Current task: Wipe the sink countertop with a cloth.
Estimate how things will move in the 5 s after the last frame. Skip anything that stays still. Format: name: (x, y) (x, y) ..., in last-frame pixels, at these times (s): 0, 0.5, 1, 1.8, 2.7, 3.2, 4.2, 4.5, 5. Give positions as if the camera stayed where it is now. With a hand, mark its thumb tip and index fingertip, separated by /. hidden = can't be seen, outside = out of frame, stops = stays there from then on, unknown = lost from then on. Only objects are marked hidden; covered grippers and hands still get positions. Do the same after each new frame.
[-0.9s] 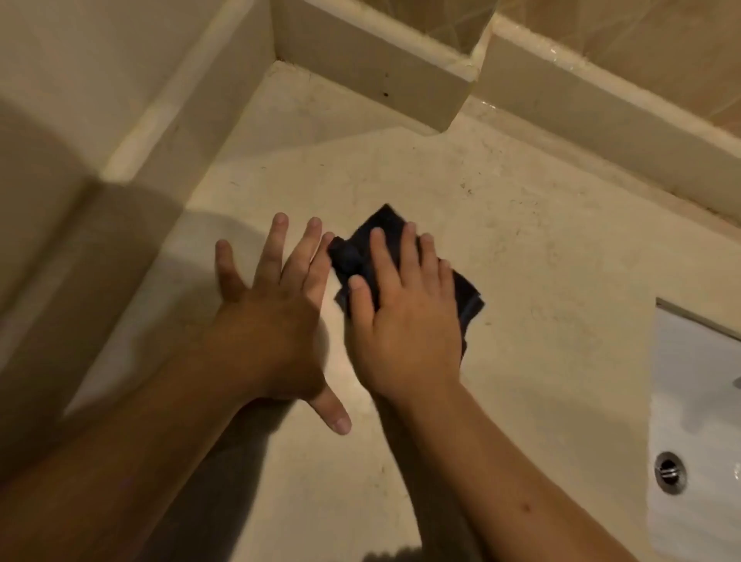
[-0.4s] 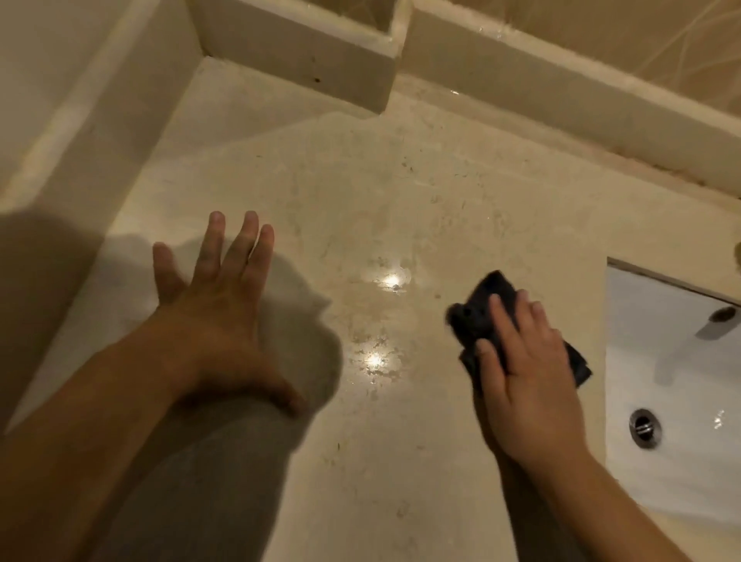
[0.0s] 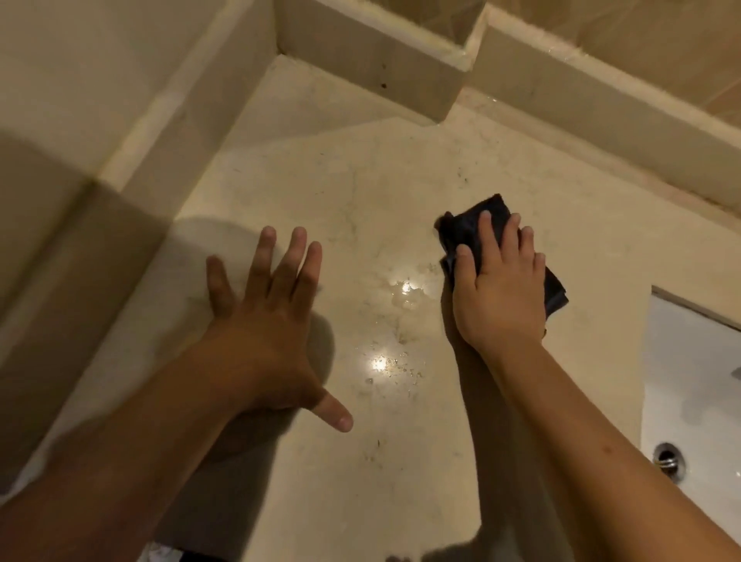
dark cleaning cloth: (496, 258) (470, 337) (514, 329) (380, 309) (353, 317) (606, 359) (607, 484) (413, 476) (506, 501)
left hand: (357, 425)/(314, 236) (409, 411)/(326, 243) unknown
right hand: (469, 247)/(491, 213) (441, 343)/(446, 298) (536, 277)/(499, 281) (366, 336)/(358, 283) (336, 336)/(331, 303) (620, 342)/(608, 314) (611, 447)/(611, 417) (407, 463)/(403, 418) (497, 508)/(493, 467)

